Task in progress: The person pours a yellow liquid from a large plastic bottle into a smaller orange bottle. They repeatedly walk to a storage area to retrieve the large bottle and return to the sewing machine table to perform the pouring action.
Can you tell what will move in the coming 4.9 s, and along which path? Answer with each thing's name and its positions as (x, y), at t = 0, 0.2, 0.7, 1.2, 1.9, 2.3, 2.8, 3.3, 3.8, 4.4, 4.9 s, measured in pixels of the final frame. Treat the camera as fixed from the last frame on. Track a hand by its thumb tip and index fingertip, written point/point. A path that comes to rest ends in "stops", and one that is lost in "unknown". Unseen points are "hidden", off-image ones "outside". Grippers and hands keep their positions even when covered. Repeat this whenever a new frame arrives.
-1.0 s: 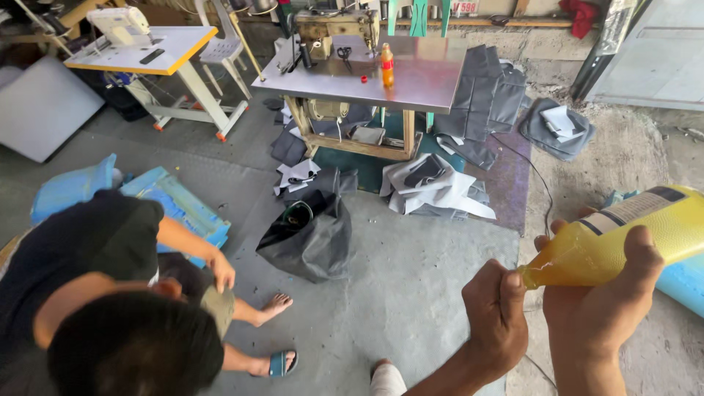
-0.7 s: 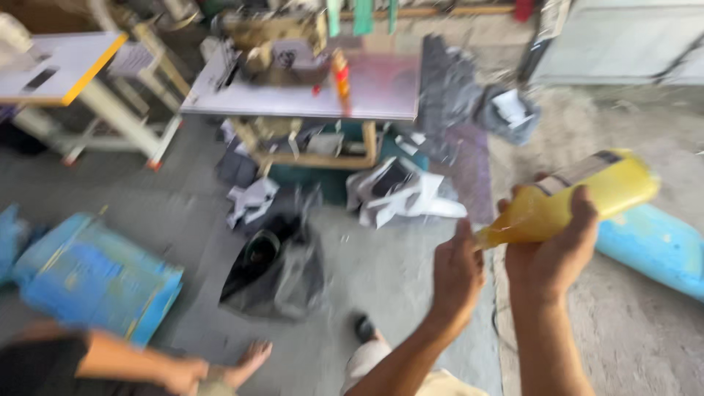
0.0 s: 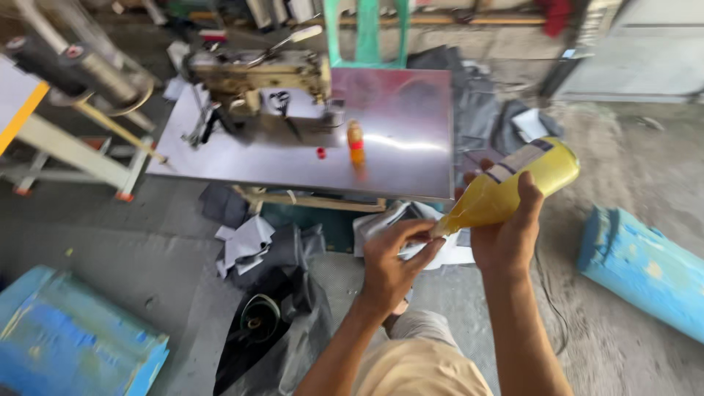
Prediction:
large bottle of yellow liquid: (512, 185) (445, 120) (390, 81) (385, 98) (384, 104) (383, 100) (377, 93) (366, 84) (360, 84) stops
small pale bottle stopper: (438, 230) (386, 160) (349, 106) (344, 114) (345, 113) (344, 112) (332, 124) (321, 135) (310, 146) (313, 127) (314, 127)
left hand: (441, 242)/(432, 222) (387, 173)/(381, 159) (346, 107)/(348, 107) (341, 114)/(342, 113) (345, 116)/(344, 113) (345, 115)/(344, 111) (343, 118)/(344, 114) (320, 143)/(322, 141) (308, 145)/(307, 143) (309, 127)/(309, 125) (311, 129)/(310, 127)
right hand: (529, 178)/(511, 160) (455, 114)/(449, 107) (395, 70)/(397, 73) (386, 90)/(394, 93) (381, 97)/(394, 99) (375, 94)/(390, 94) (366, 90)/(385, 87) (348, 85)/(373, 77) (341, 89)/(366, 78) (341, 90)/(362, 76) (338, 90)/(359, 76)

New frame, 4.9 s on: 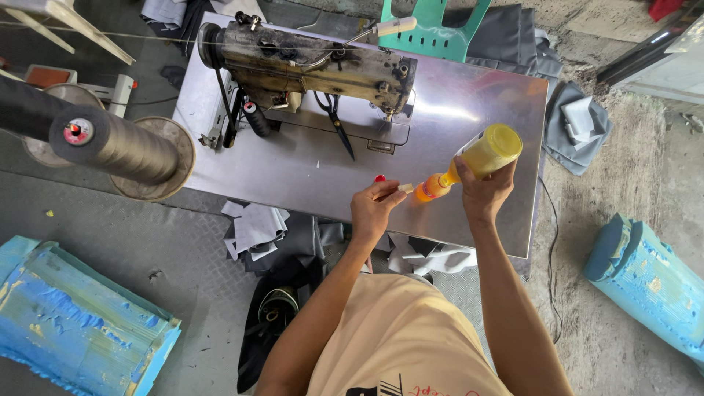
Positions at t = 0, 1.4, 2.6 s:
small pale bottle stopper: (406, 188) (412, 193) (448, 215)
left hand: (403, 194)/(397, 183) (410, 200)/(403, 188) (443, 217)/(443, 209)

